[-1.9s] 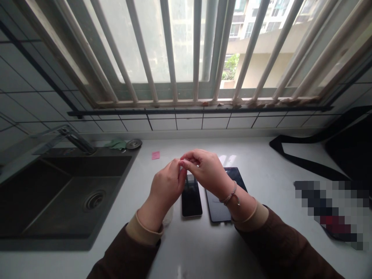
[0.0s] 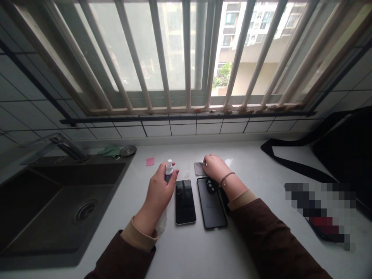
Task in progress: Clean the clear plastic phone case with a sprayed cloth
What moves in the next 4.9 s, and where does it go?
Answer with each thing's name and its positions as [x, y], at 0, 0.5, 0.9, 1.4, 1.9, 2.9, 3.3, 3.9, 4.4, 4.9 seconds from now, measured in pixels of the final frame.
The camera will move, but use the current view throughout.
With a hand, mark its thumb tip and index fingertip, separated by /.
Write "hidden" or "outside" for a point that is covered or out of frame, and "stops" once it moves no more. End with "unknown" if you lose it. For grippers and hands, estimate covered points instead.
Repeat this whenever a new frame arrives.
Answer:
small white spray bottle: [169, 172] [168, 175] [172, 178] [178, 180] [204, 168] [200, 193] [200, 194] [201, 193] [211, 170] [199, 159]
grey cleaning cloth: [199, 169] [191, 164] [186, 171] [189, 179] [178, 175] [188, 187] [187, 187] [186, 186] [186, 186] [188, 190]
left hand: [177, 171]/[174, 166] [177, 170]/[177, 172] [181, 174]/[184, 167] [185, 183]/[190, 174] [180, 173]/[175, 164] [185, 179]/[190, 176] [184, 178]/[189, 177] [181, 174]/[188, 176] [191, 184]/[192, 181] [190, 182]/[194, 184]
right hand: [206, 165]/[205, 165] [193, 159]/[196, 154] [188, 160]/[189, 156] [177, 166]/[177, 170] [201, 149]/[197, 158] [197, 191]/[190, 173] [195, 192]/[187, 179] [195, 192]/[188, 181] [205, 172]/[205, 166] [194, 161]/[197, 156]

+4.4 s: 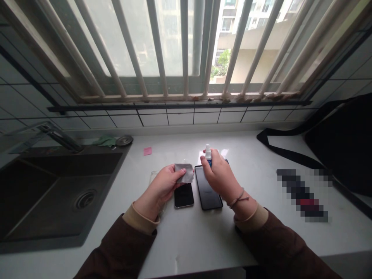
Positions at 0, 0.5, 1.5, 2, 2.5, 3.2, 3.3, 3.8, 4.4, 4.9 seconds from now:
small white spray bottle: [208, 157] [196, 147] stops
grey cleaning cloth: [184, 173] [186, 176] [188, 169] [194, 166] [194, 167] [199, 164] [200, 163] [204, 157] [194, 165] [183, 173]
clear plastic phone case: [155, 190] [155, 190] [155, 190] [155, 190] [154, 190] [182, 178] [181, 172] [188, 184] [193, 191] [189, 187]
left hand: [189, 171]/[190, 168] [188, 169]/[191, 171] [186, 163]/[188, 162] [159, 162]/[152, 160] [146, 170]/[147, 170] [177, 163]/[176, 166] [173, 159]/[172, 165] [174, 156]/[196, 168] [186, 165]/[204, 171] [174, 160]/[195, 166]
right hand: [203, 158]/[202, 154] [191, 150]/[194, 145] [194, 163]/[186, 167] [200, 158]/[195, 160] [199, 159]/[195, 161] [205, 157]/[202, 158] [207, 156]/[202, 157] [206, 158]/[202, 157] [188, 177]/[178, 171] [186, 184]/[175, 179]

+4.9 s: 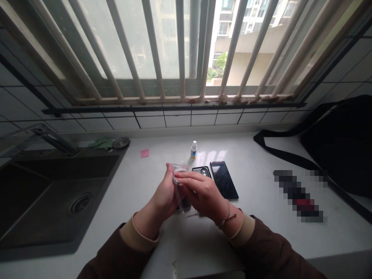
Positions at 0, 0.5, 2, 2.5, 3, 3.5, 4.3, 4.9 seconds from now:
grey cleaning cloth: [180, 176] [173, 186] [189, 174] [179, 174] [175, 195] [178, 193] [198, 162] [194, 165]
clear plastic phone case: [183, 191] [174, 183] [171, 182] [177, 188] [162, 181] [170, 183] [182, 206] [178, 190]
left hand: [171, 163]/[192, 169] [158, 161]/[180, 162] [158, 158]/[178, 162] [170, 160]/[188, 168] [148, 158]/[169, 159] [164, 158]/[176, 162] [187, 174]/[196, 185] [179, 169]/[186, 175]
right hand: [183, 187]/[172, 182] [179, 196]/[171, 198] [197, 164]/[190, 169] [188, 181]/[177, 179] [179, 195]/[173, 198] [183, 184]/[177, 189] [205, 158]/[202, 158] [199, 165]/[194, 165]

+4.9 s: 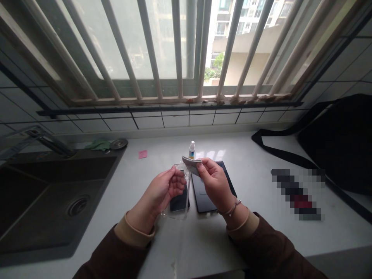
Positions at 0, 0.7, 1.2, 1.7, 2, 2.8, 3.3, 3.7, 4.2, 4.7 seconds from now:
grey cleaning cloth: [192, 165] [176, 184] [204, 160] [187, 170] [178, 177] [184, 173] [178, 185] [174, 200] [193, 161] [172, 186]
clear plastic phone case: [176, 191] [156, 171] [176, 186] [177, 184] [177, 183] [159, 169] [146, 177] [144, 174] [181, 191] [177, 188]
left hand: [177, 169]/[184, 175] [142, 163]/[150, 161] [171, 161]/[186, 163] unknown
right hand: [197, 165]/[193, 165] [183, 186]/[176, 184] [207, 157]/[204, 158] [196, 172]/[188, 166] [191, 180]/[180, 176] [190, 171]/[186, 171] [181, 179]/[181, 181] [180, 191]/[182, 194] [198, 165]/[195, 163] [181, 194]/[172, 194]

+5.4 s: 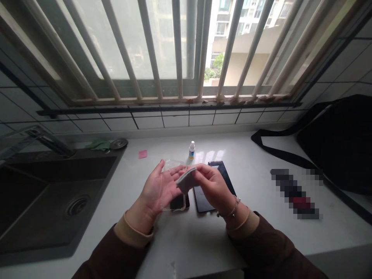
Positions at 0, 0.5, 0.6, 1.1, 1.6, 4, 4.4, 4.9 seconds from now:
grey cleaning cloth: [187, 181] [178, 173] [174, 179] [181, 181] [166, 190] [182, 180] stops
clear plastic phone case: [174, 186] [177, 190] [176, 188] [163, 179] [163, 179] [151, 183] [148, 190] [149, 192]
left hand: [167, 160]/[186, 165] [175, 166]/[186, 166] [171, 165]/[185, 166] [153, 159]/[168, 156] [152, 162]/[168, 159] [156, 167]/[148, 165] [151, 172]/[142, 170] [151, 173]/[141, 173]
right hand: [194, 171]/[187, 173] [188, 180]/[176, 177] [183, 186]/[172, 186] [188, 177]/[179, 176] [177, 199]/[165, 200] [189, 177]/[181, 176] stops

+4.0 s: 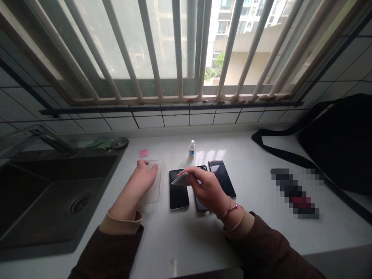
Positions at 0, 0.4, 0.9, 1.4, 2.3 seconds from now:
grey cleaning cloth: [181, 179] [181, 180] [181, 180] [194, 175] [188, 179]
clear plastic phone case: [151, 182] [148, 189] [148, 190] [145, 190] [145, 190]
black smartphone with light rim: [178, 189] [178, 189] [178, 189] [181, 185] [181, 179]
left hand: [155, 166]/[148, 165] [151, 171]/[142, 169] [151, 172]/[141, 172] [187, 187]/[172, 170] [185, 189]/[175, 173]
right hand: [188, 176]/[180, 175] [187, 177]/[181, 176] [187, 176]/[181, 176] [195, 165]/[192, 169] [188, 169]/[188, 174]

